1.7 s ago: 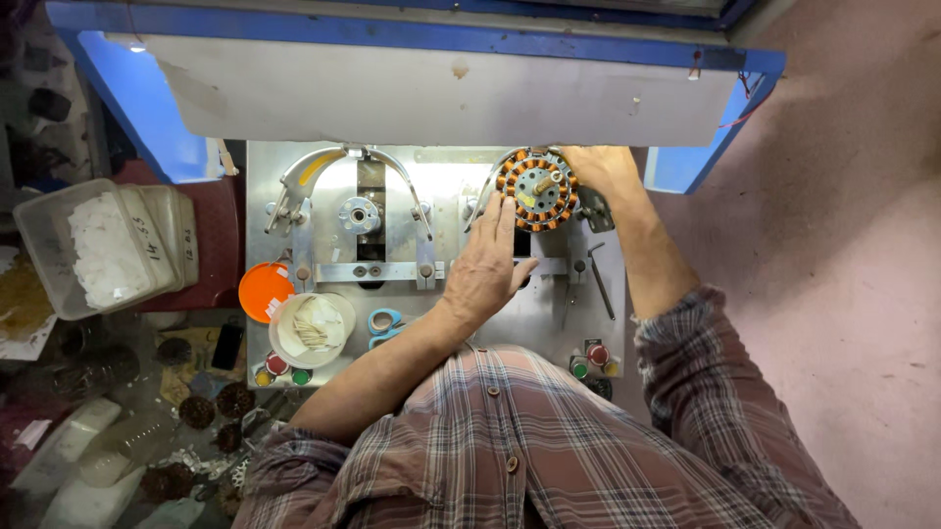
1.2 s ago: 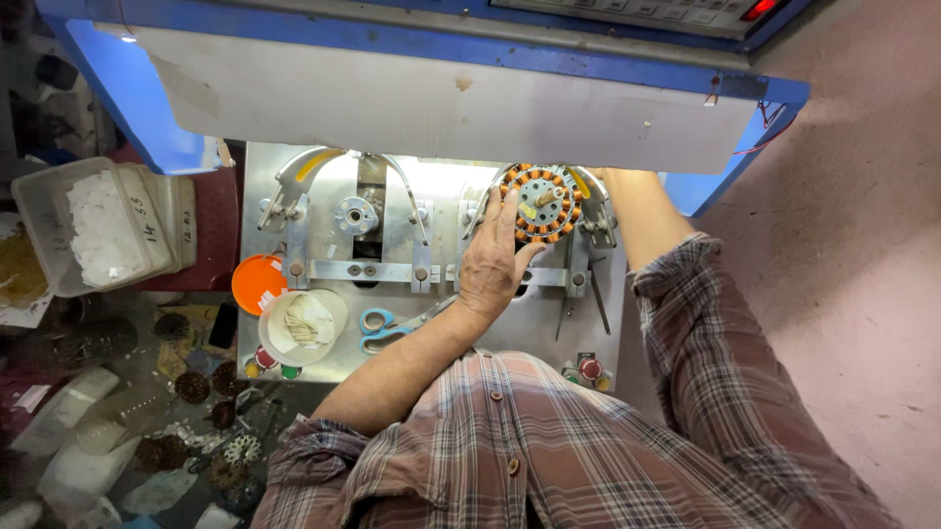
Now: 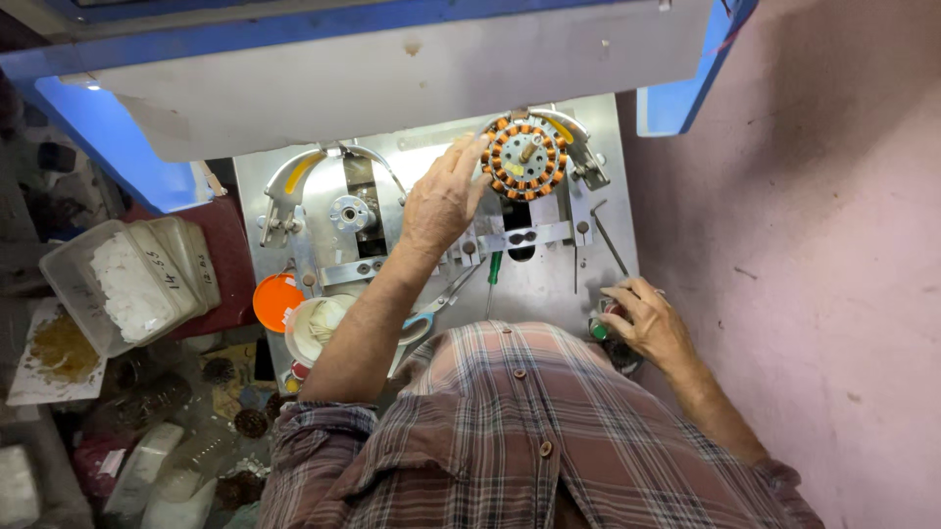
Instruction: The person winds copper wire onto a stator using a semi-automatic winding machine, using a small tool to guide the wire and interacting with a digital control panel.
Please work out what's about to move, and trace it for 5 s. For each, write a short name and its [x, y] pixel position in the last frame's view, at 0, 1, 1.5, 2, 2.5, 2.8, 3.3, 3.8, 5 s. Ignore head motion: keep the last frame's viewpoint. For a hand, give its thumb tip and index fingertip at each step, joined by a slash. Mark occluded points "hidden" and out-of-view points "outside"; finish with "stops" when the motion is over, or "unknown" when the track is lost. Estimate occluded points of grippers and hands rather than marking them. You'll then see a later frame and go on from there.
right hand: [602, 315]/[607, 292] [596, 331]/[629, 287] [600, 322]/[620, 292] [600, 297]/[619, 271] [615, 226]/[630, 211] [629, 195]/[636, 200] [629, 167]/[630, 175] [630, 164]/[629, 174] [621, 169]/[621, 167]

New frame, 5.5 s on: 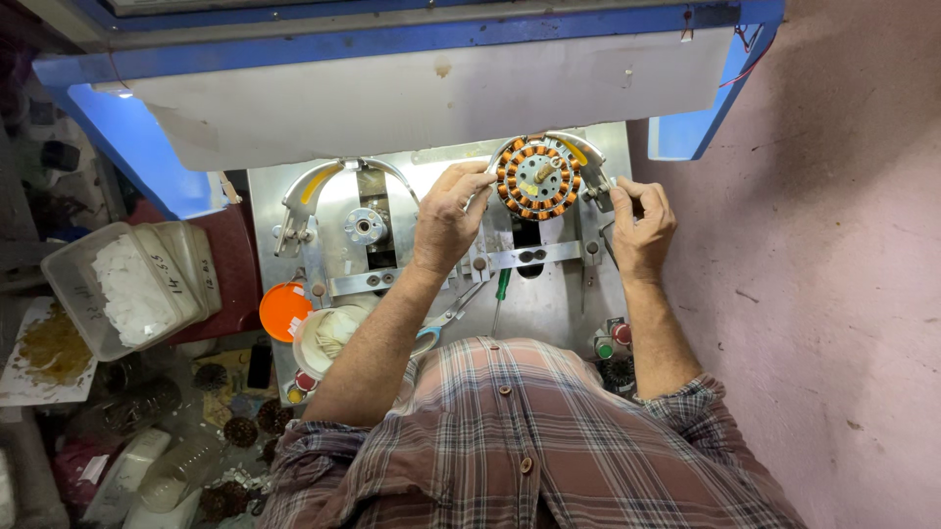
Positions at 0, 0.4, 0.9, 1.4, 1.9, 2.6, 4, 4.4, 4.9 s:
green-handled screwdriver: [500, 298] [500, 298] [500, 298] [500, 298] [500, 298] [500, 298] [569, 258] [597, 201] [584, 201]
left hand: [490, 188]/[493, 175] [490, 186]/[493, 175] [491, 187]/[495, 178] [502, 188]/[502, 176] [525, 213]/[519, 210] [513, 292]/[511, 283] [525, 274]/[526, 266] [500, 268]/[501, 261] [500, 265]/[502, 258]
right hand: [614, 188]/[618, 185] [614, 188]/[619, 184] [614, 184]/[620, 181] [643, 208]/[640, 207] [610, 206]/[609, 193] [619, 215]/[623, 216] [557, 262]/[549, 256] [570, 201]/[590, 190] [559, 202]/[580, 193]

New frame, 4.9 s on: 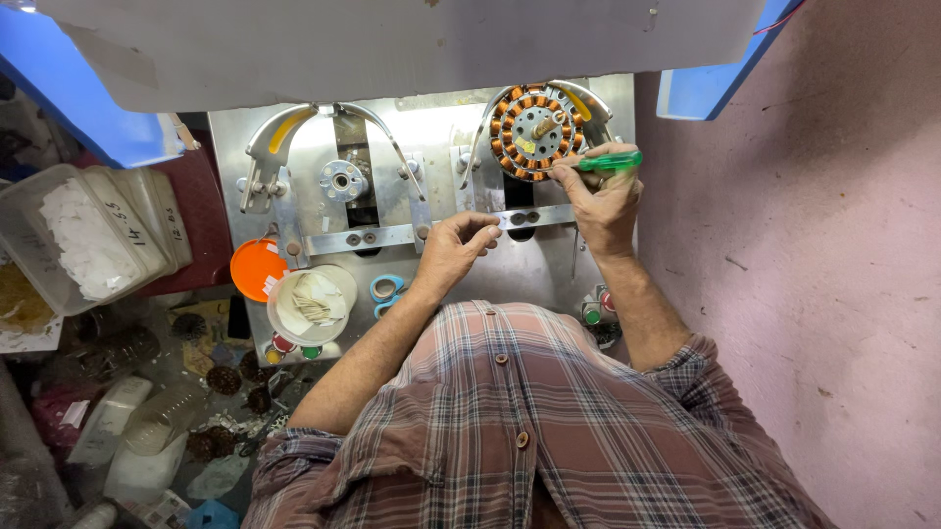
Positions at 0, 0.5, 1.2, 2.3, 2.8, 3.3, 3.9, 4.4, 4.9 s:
green-handled screwdriver: [591, 163] [588, 168] [568, 170] [561, 153] [545, 159] [551, 145] [553, 142] [528, 140] [646, 152]
right hand: [564, 163]/[589, 154] [561, 165]/[587, 153] [542, 166]/[566, 161] [537, 153]/[564, 139] [523, 154]/[556, 135] [527, 145]/[551, 137] [526, 138]/[556, 131] [515, 131]/[524, 129] [619, 148]/[651, 137]

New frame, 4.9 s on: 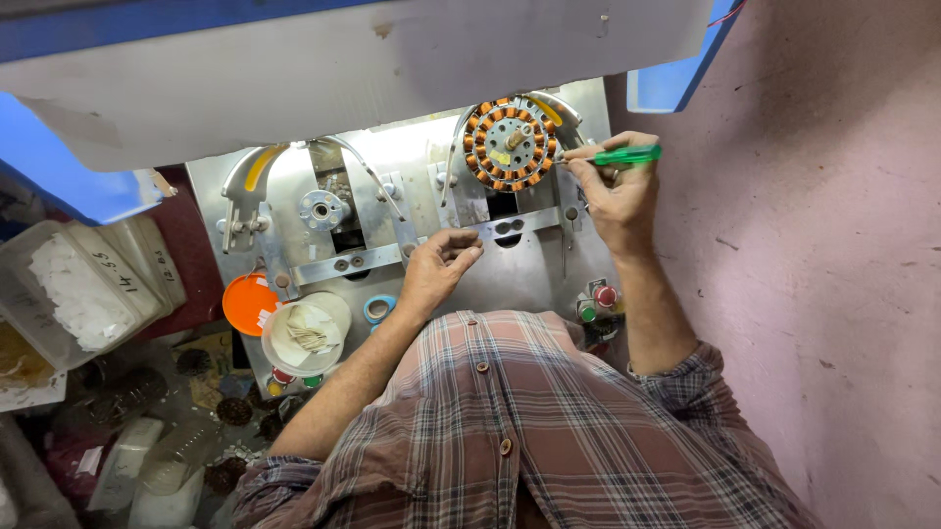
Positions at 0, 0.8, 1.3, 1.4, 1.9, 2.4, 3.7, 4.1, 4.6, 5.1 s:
green-handled screwdriver: [606, 157] [557, 167] [583, 150] [581, 149] [577, 142] [571, 145] [584, 279] [583, 287] stops
left hand: [476, 251]/[474, 236] [474, 249]/[470, 234] [473, 248]/[469, 232] [474, 248]/[470, 232] [472, 249]/[468, 232] [473, 249]/[470, 233] [475, 244]/[476, 231] [468, 235]/[470, 223] [470, 231]/[471, 219] [470, 229]/[471, 215]
right hand: [579, 157]/[607, 143] [534, 174]/[551, 147] [559, 157]/[580, 137] [556, 159]/[574, 141] [553, 152]/[569, 133] [549, 158]/[561, 141] [575, 303]/[589, 284] [578, 308]/[589, 284] stops

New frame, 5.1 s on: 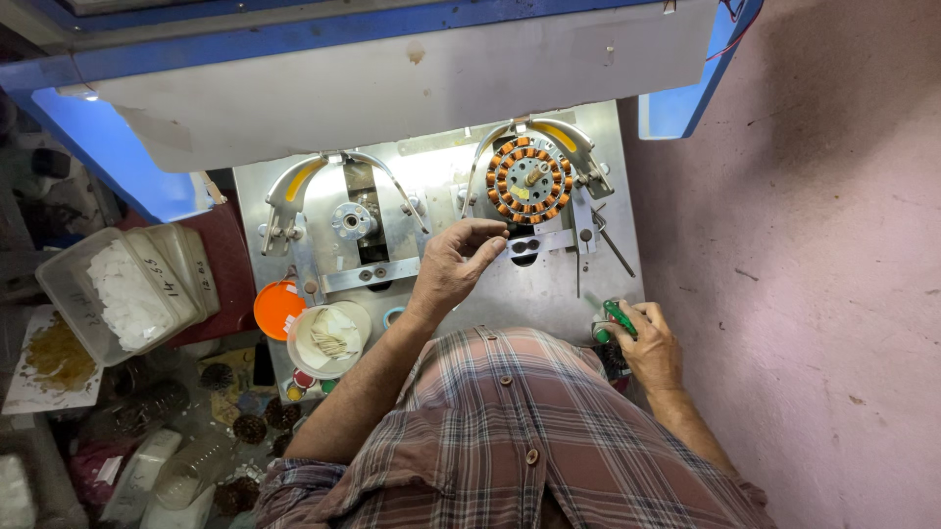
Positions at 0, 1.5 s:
left hand: [501, 244]/[502, 230] [482, 232]/[484, 219]

